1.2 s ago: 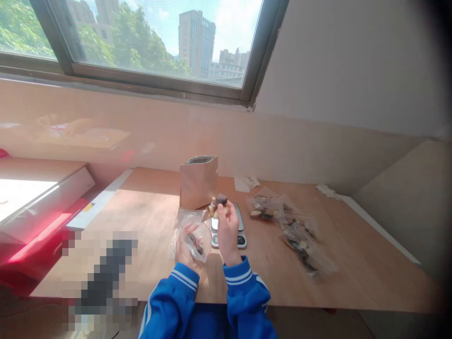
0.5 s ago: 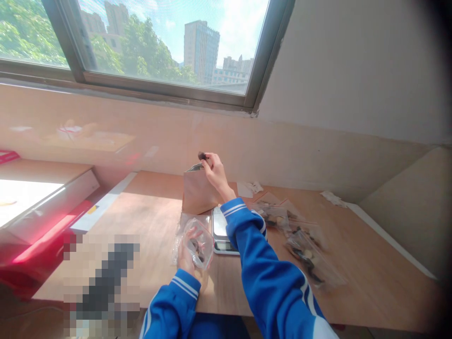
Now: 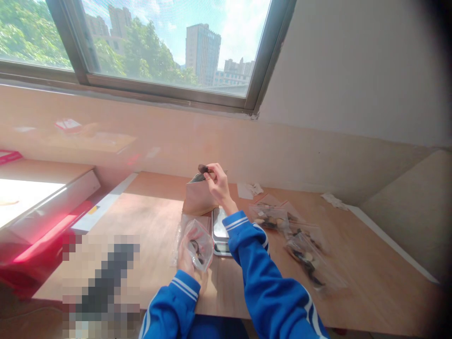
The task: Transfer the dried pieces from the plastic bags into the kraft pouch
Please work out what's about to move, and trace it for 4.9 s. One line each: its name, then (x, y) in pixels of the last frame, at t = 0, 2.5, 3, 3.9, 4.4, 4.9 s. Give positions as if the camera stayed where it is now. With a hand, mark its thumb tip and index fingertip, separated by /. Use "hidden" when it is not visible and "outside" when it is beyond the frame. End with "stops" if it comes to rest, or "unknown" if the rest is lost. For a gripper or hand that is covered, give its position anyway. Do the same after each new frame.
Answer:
clear plastic zip bag: (197, 245) hidden (201, 244) (203, 238) (206, 238) (201, 239)
right hand: (206, 173)/(204, 172) (203, 270)/(191, 250) unknown

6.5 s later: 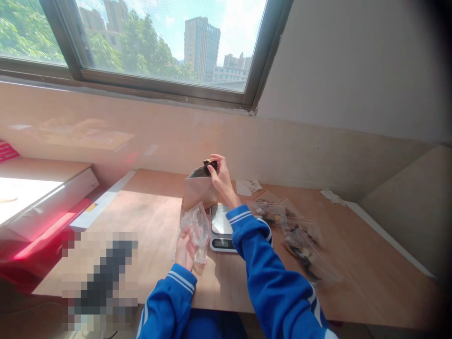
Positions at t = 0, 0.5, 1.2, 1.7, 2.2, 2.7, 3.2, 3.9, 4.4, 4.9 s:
clear plastic zip bag: (196, 231) (197, 231) (215, 247) (211, 250) (211, 240) (202, 234) (202, 235) (192, 235) (198, 239) (198, 239)
clear plastic zip bag: (268, 212) (268, 212) (268, 212) (268, 212) (268, 212) (268, 212) (268, 212) (271, 223) (268, 237) (234, 240)
left hand: (194, 231)/(192, 227) (193, 232)/(192, 227) (201, 232)/(205, 227) (193, 224)/(194, 227) (200, 235)/(197, 234) (193, 228)/(190, 227) (204, 234)/(205, 219) (195, 233)/(195, 227) (200, 230)/(201, 224) (232, 242)/(227, 248)
right hand: (211, 166)/(212, 157) (220, 182)/(214, 180) (224, 219)/(220, 217) (209, 261)/(213, 257) (219, 242)/(218, 245) (231, 241)/(227, 238) (261, 228)/(261, 214) (263, 226)/(261, 226) (283, 243)/(277, 240) (252, 239)/(253, 240)

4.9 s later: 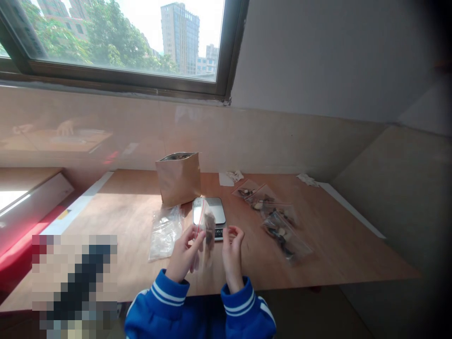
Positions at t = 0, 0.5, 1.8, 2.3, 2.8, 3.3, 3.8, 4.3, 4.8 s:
clear plastic zip bag: (206, 231) (201, 226) (183, 234) (189, 230) (178, 220) (175, 220) (175, 221) (175, 225) (171, 226)
bunch of dark dried pieces: hidden hidden hidden hidden (180, 221) (180, 218) (177, 219) (177, 221) (184, 209)
left hand: (205, 233)/(203, 240) (195, 230)/(203, 239) (180, 226)/(195, 221) (177, 218)/(190, 214) (169, 212)/(181, 212) (167, 212)/(179, 208) (168, 217)/(181, 212) (170, 218)/(179, 213) (171, 218)/(173, 210)
right hand: (227, 228)/(230, 229) (202, 236)/(204, 247) (210, 222)/(208, 233) (183, 242)/(177, 215) (176, 230)/(172, 224) (177, 221)/(173, 217) (178, 219)/(174, 213) (173, 224)/(166, 218) (180, 211)/(177, 201)

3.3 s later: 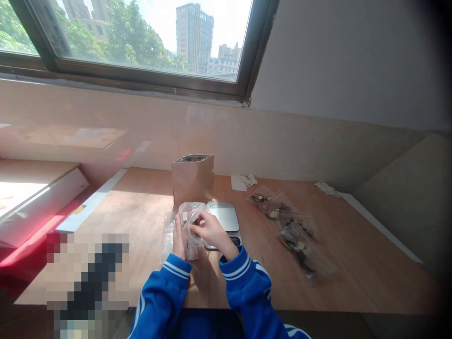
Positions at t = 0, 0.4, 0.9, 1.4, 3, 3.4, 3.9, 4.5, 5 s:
clear plastic zip bag: (193, 226) (192, 227) (191, 230) (183, 229) (188, 223) (191, 222) stops
bunch of dark dried pieces: (196, 223) (192, 223) (190, 225) (200, 213) hidden hidden hidden hidden hidden
left hand: (180, 215)/(193, 210) (181, 220)/(194, 215) (182, 221)/(191, 216) (184, 221)/(186, 212) (182, 220)/(186, 208) (180, 219)/(189, 210) (180, 223)/(187, 211) (191, 232)/(188, 212) (195, 230)/(189, 213)
right hand: (192, 226)/(188, 221) (192, 223)/(188, 217) (186, 227)/(180, 221) (196, 216)/(193, 205) (186, 171)/(189, 178) (192, 172)/(196, 169) (195, 227)/(192, 226) (199, 234)/(195, 226) (202, 231)/(203, 224)

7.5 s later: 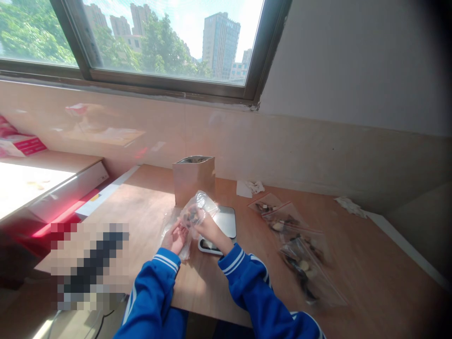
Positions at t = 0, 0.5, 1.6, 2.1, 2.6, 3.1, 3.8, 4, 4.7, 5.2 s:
clear plastic zip bag: (196, 215) (196, 215) (188, 221) (186, 225) (188, 223) (189, 224) (189, 224) (189, 227) (221, 243) (216, 256)
bunch of dark dried pieces: (194, 217) (192, 218) (206, 218) (203, 153) (197, 164) (196, 172) hidden hidden hidden hidden
left hand: (181, 221)/(184, 214) (183, 222)/(183, 215) (176, 219)/(180, 214) (176, 220)/(178, 218) (176, 222)/(178, 218) (176, 221)/(179, 217) (176, 226)/(174, 222) (180, 226)/(176, 224) (217, 220)/(216, 223) (210, 229)/(206, 232)
right hand: (188, 222)/(185, 212) (187, 224)/(187, 209) (202, 219)/(198, 210) (202, 155)/(198, 144) (203, 168)/(191, 164) (200, 177)/(187, 174) (213, 177)/(207, 175) (210, 214)/(210, 213) (239, 220)/(232, 224) (243, 240)/(236, 234)

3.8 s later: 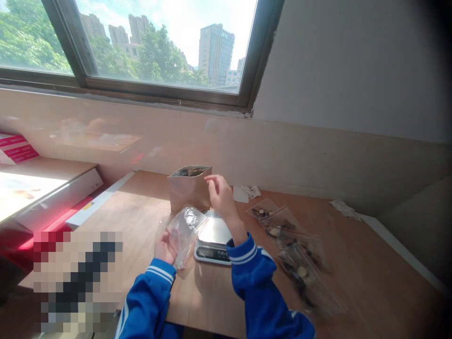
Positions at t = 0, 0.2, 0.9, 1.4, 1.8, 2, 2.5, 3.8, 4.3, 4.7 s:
clear plastic zip bag: (185, 232) (185, 235) (218, 252) (213, 266) (197, 244) (185, 244) (172, 239) (166, 246) stops
clear plastic zip bag: (306, 279) (306, 279) (306, 279) (306, 279) (306, 279) (306, 279) (308, 276) (221, 265) (217, 248) (204, 242)
left hand: (172, 234)/(170, 230) (176, 235)/(172, 232) (214, 228)/(212, 231) (206, 238)/(202, 241) (178, 234)/(180, 230) (171, 226)/(171, 223) (166, 219)/(156, 216) (215, 247)/(206, 258) (199, 238)/(209, 240) (193, 231)/(203, 226)
right hand: (209, 184)/(202, 182) (206, 222)/(207, 220) (236, 227)/(229, 231) (240, 248)/(233, 242) (216, 287)/(213, 283) (256, 272)/(249, 268) (317, 280)/(324, 280) (242, 250)/(241, 266) (241, 244)/(240, 256) (215, 246)/(215, 238)

